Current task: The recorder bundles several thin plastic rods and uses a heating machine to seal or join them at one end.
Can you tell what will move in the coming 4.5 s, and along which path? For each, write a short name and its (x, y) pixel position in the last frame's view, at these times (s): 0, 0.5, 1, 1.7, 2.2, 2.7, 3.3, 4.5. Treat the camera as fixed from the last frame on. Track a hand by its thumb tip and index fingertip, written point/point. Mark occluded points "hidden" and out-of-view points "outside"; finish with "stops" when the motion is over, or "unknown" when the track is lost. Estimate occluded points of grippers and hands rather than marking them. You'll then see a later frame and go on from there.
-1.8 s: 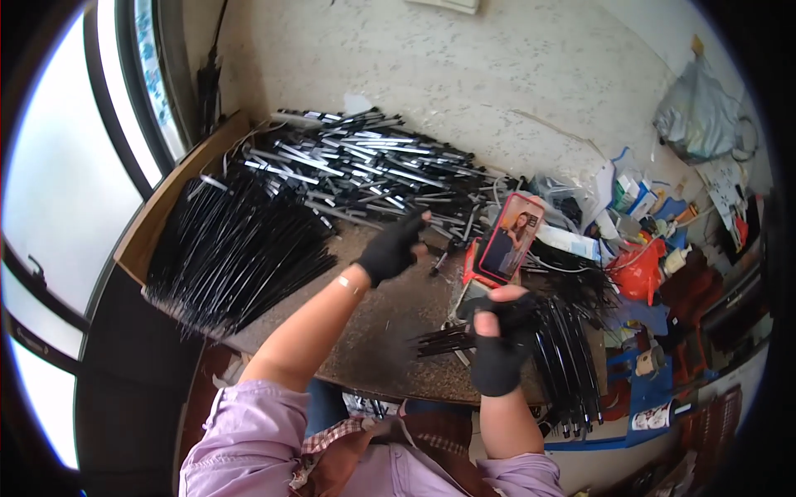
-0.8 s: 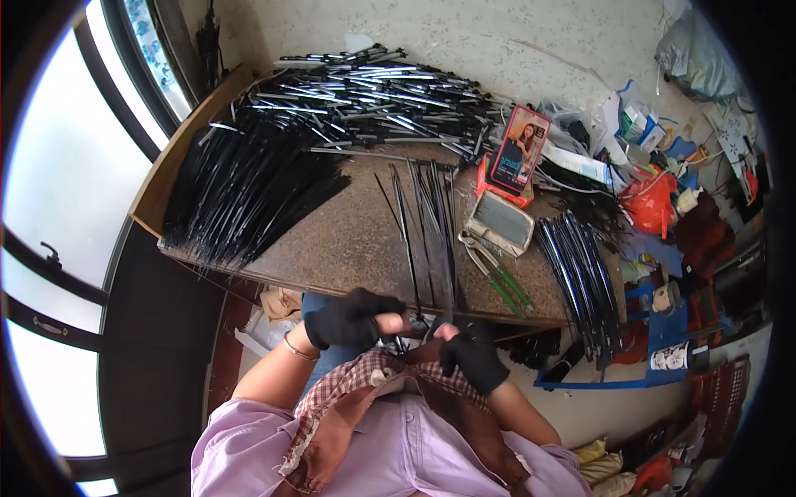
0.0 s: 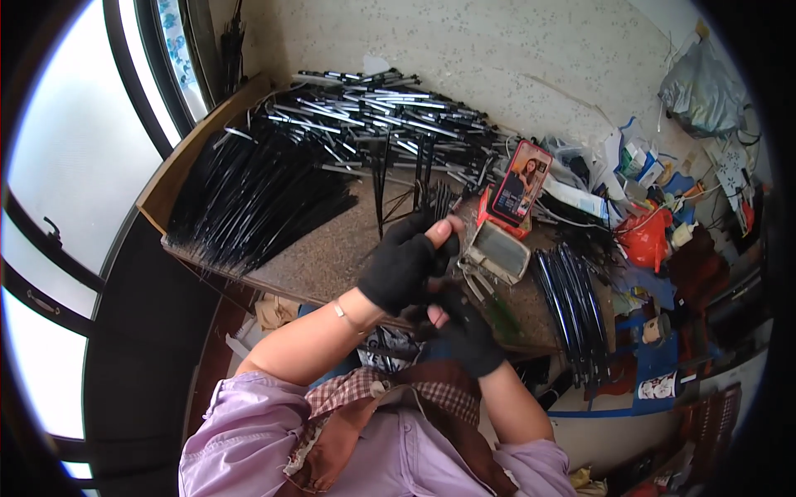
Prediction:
bundle of thin black rods: (417, 230) (404, 243) (440, 304) (425, 278) (434, 282) (417, 274) (410, 286) (411, 287)
left hand: (446, 228)/(455, 232) (423, 223)/(424, 224) (443, 369)/(444, 366) (434, 282)/(446, 268) (384, 294)/(393, 282) (423, 295)/(435, 286) (410, 290)/(423, 277) (418, 284)/(429, 272)
right hand: (432, 305)/(425, 294) (426, 238)/(413, 231) (448, 254)/(443, 245) (442, 295)/(451, 297) (440, 319)/(439, 321) (429, 311)/(428, 314) (441, 309)/(441, 315) (432, 303)/(442, 277)

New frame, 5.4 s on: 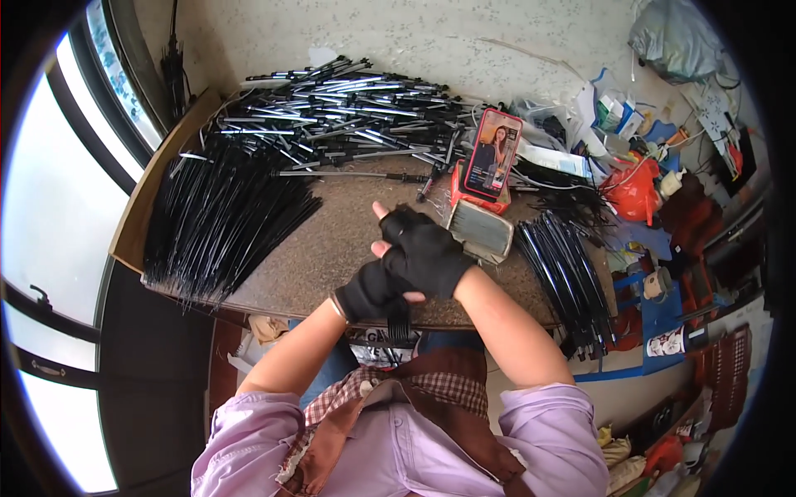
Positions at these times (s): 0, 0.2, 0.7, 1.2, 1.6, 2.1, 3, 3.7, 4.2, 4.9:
bundle of thin black rods: (399, 283) (395, 276) (396, 277) (396, 277) (395, 280) (405, 305) (379, 328) (364, 353) stops
short thin metal wire: hidden hidden (441, 249) (424, 256) (418, 266) (401, 304) (371, 364) (336, 426) (339, 424) (343, 420)
left hand: (422, 294)/(432, 279) (418, 293)/(426, 286) (422, 272)/(428, 267) (424, 273)/(427, 268) (428, 293)/(434, 284) (420, 356)/(441, 340) (391, 347)/(401, 318) (379, 351)/(389, 336) (377, 352)/(390, 335) (382, 363)/(393, 338)
right hand: (385, 238)/(386, 195) (457, 220)/(457, 215) (459, 254)/(456, 241) (447, 275)/(439, 253) (433, 271)/(422, 251) (396, 275)/(383, 251) (490, 235)/(495, 230) (428, 302)/(435, 305) (428, 308)/(430, 304) (435, 309)/(429, 302)

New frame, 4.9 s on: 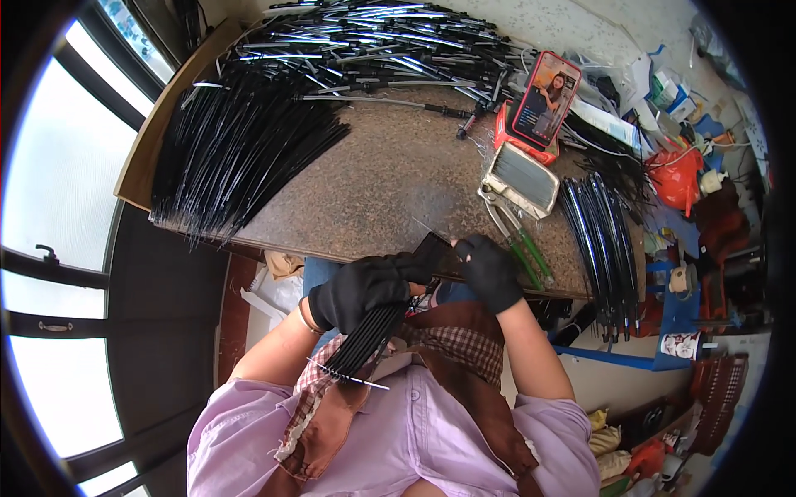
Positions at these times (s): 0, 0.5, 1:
bundle of thin black rods: (387, 307) (559, 183) (577, 180)
left hand: (404, 317)/(419, 290) (517, 203)/(529, 172) (383, 97)/(372, 94)
right hand: (465, 259)/(460, 251) (554, 189)/(552, 144) (621, 164)/(591, 131)

